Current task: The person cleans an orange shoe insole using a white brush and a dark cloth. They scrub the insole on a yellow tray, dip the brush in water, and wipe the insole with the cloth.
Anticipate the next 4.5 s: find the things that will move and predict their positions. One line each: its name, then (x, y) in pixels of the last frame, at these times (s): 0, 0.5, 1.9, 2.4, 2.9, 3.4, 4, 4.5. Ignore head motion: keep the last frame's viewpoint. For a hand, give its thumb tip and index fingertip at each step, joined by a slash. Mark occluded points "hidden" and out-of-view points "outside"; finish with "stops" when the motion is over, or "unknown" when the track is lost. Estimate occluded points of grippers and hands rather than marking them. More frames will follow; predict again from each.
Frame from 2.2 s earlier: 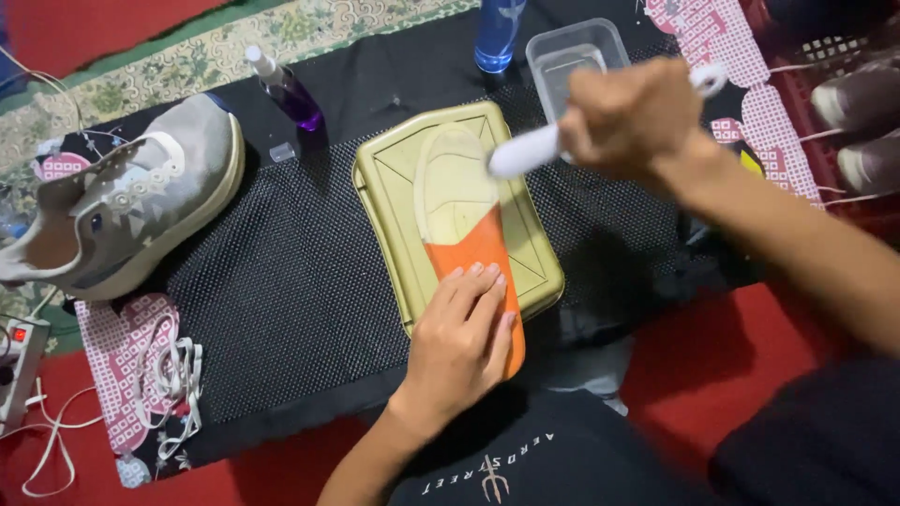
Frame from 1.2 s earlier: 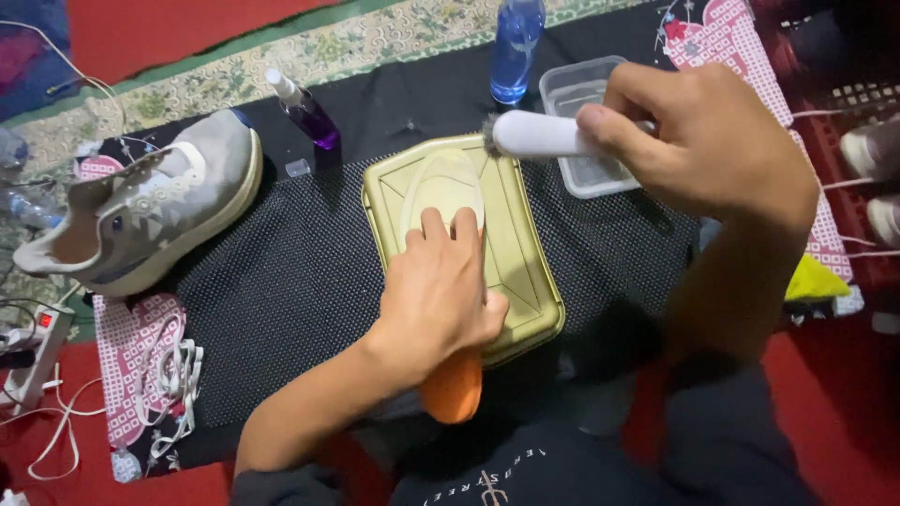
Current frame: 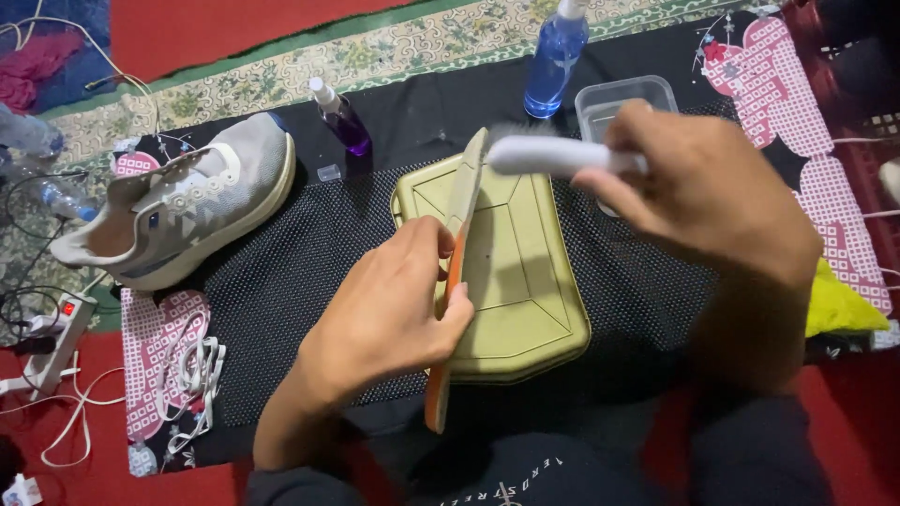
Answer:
orange and cream shoe insole: (454, 274) (457, 279) (494, 274) (491, 222) (500, 222) (503, 219) (495, 216) (504, 209)
white brush with gray bristles: (570, 156) (588, 145) (601, 138) (598, 149) (569, 233) (565, 288) (730, 81) (675, 95)
left hand: (458, 291)/(444, 259) (461, 289)/(445, 259) (479, 402)/(530, 285) (506, 318)/(494, 235) (490, 252)/(496, 222) (489, 250)/(493, 226) (520, 247)/(500, 201) (534, 249)/(489, 170)
right hand: (585, 184)/(610, 165) (606, 170)/(629, 146) (617, 163)/(648, 133) (615, 171)/(642, 134) (595, 239)/(593, 214) (603, 296)/(592, 276) (737, 108)/(757, 77) (671, 112)/(691, 83)

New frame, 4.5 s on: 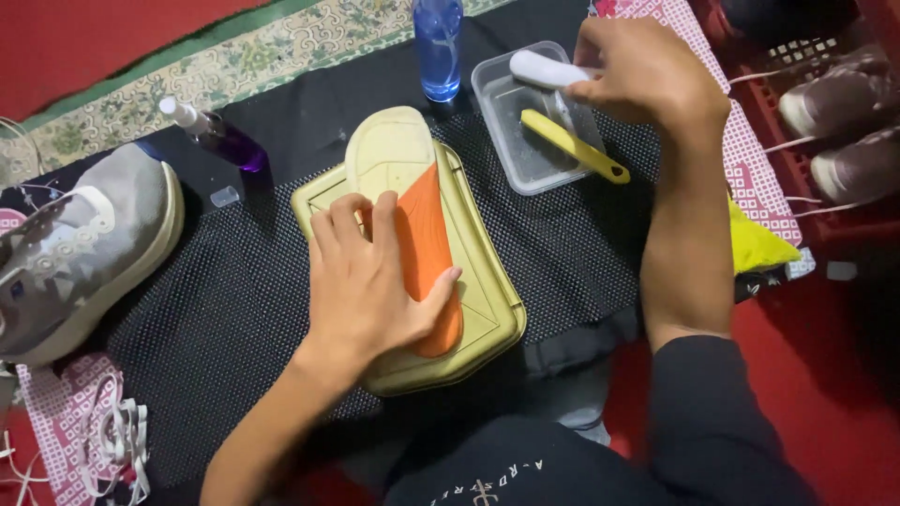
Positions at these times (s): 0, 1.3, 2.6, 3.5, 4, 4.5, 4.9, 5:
orange and cream shoe insole: (413, 229) (396, 229) (331, 270) (367, 288) stops
white brush with gray bristles: (577, 77) (594, 74) (568, 110) (458, 280) (466, 240) (455, 279) (456, 275) (477, 214)
left hand: (454, 266)/(388, 191) (403, 304)/(383, 228) (344, 316)/(263, 315) (368, 358)/(341, 339) (370, 346)/(353, 329) (374, 351)/(342, 336) (374, 361)/(342, 332) (371, 352)/(337, 335)
right hand: (576, 96)/(591, 63) (587, 98)/(604, 66) (564, 89)/(587, 102) (441, 234)/(490, 253) (442, 205)/(494, 217) (441, 230)/(485, 244) (438, 234)/(485, 248) (466, 180)/(492, 202)

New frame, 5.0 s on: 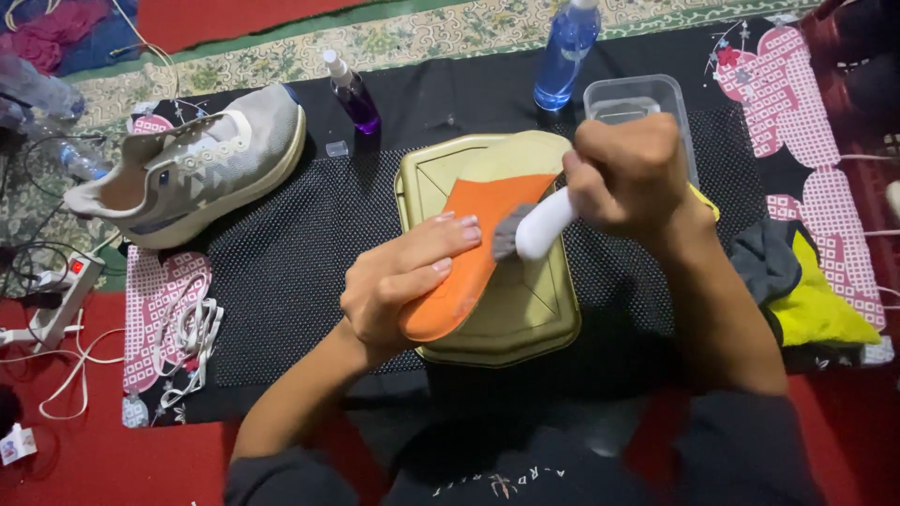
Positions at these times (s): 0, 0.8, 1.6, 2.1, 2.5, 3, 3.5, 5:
orange and cream shoe insole: (487, 229) (490, 220) (479, 225) (478, 227) (488, 218) (499, 216) (497, 211) (508, 232)
white brush with gray bristles: (581, 198) (562, 215) (559, 210) (580, 178) (590, 211) (582, 254) (611, 209) (571, 247)
left hand: (472, 286)/(453, 259) (475, 287)/(456, 260) (459, 282)/(437, 263) (471, 275)/(448, 263) (499, 264)/(485, 244) (499, 245)/(498, 236) (513, 251)/(497, 241) (498, 300)/(480, 262)
right hand: (581, 164)/(598, 190) (562, 171)/(589, 199) (549, 173)/(586, 195) (571, 145)/(595, 174) (581, 177)/(620, 199) (586, 206)/(631, 236) (616, 169)/(658, 198) (566, 199)/(600, 218)

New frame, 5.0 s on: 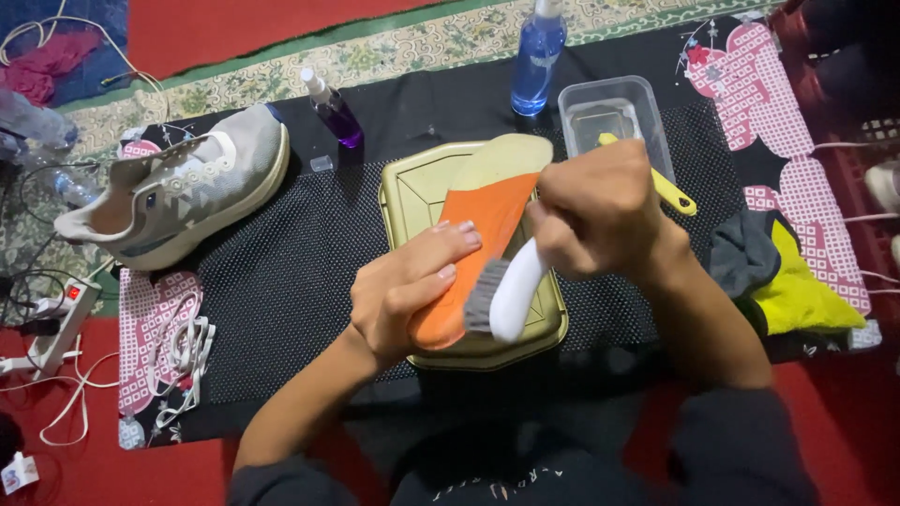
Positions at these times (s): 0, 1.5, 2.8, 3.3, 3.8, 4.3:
orange and cream shoe insole: (481, 232) (438, 253) (459, 217) (465, 228) (464, 239) (467, 223)
white brush with gray bristles: (548, 246) (569, 178) (578, 221) (566, 242) (576, 186) (554, 269)
left hand: (474, 298)/(455, 261) (426, 310)/(401, 291) (475, 282)/(466, 245) (489, 309)/(465, 269) (485, 308)/(461, 281) (467, 281)/(470, 260)
right hand: (541, 199)/(576, 217) (555, 145)/(584, 172) (576, 194)/(611, 212) (573, 188)/(610, 211) (570, 159)/(597, 177) (548, 236)/(587, 233)

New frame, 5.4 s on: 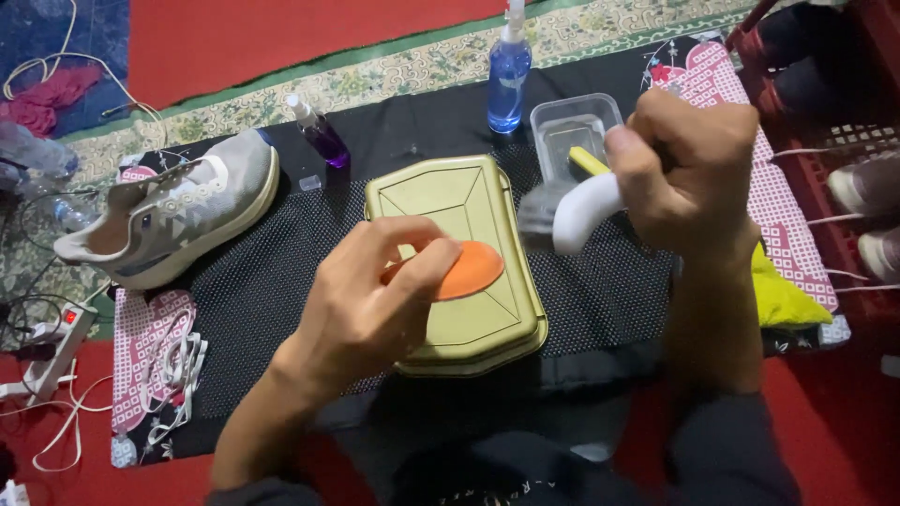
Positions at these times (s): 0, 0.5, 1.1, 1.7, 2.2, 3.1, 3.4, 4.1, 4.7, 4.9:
orange and cream shoe insole: (429, 271) (407, 273) (393, 268) (393, 271) (383, 271) (410, 281) (455, 327) (583, 339) (597, 362) (583, 426)
white brush with gray bristles: (626, 187) (548, 238) (536, 241) (545, 216) (551, 198) (602, 154) (552, 177) (594, 126) (600, 120) (633, 102)
left hand: (448, 258)/(456, 247) (420, 266)/(463, 233) (400, 255)/(442, 223) (396, 252)/(444, 224) (407, 244)/(442, 216) (420, 239)/(426, 225) (422, 211)/(403, 201) (584, 379)/(594, 351) (587, 377)/(589, 353) (550, 437)/(572, 416)
right hand: (621, 135)/(643, 171) (540, 191)/(575, 217) (527, 201)/(564, 220) (537, 184)/(572, 202) (550, 159)/(585, 187) (606, 121)/(615, 161) (543, 207)/(563, 164) (583, 144)/(585, 112) (592, 142)/(599, 113) (622, 120)/(638, 82)

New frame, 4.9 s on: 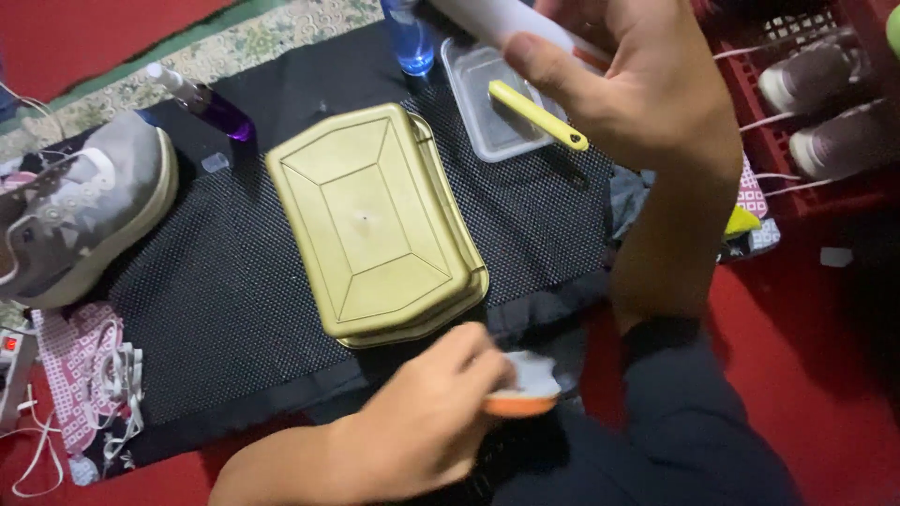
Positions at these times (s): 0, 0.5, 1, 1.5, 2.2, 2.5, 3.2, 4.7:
orange and cream shoe insole: (517, 391) (309, 215) (243, 216) (257, 229) (202, 232) (158, 217) (176, 242) (192, 218)
white brush with gray bristles: (527, 28) (568, 57) (573, 41) (571, 61) (390, 206) (293, 235) (317, 255) (299, 269)
left hand: (487, 405)/(504, 383) (230, 206)/(216, 147) (80, 145)/(151, 173) (146, 131)/(179, 154) outside/(109, 191) (69, 178)/(127, 218) (77, 204)/(126, 239) (36, 172)/(91, 213)
right hand: (517, 52)/(531, 2) (553, 62)/(579, 47) (556, 54)/(583, 35) (560, 71)/(590, 61) (405, 250)/(384, 179) (322, 267)/(282, 211) (330, 289)/(305, 240) (325, 306)/(279, 259)

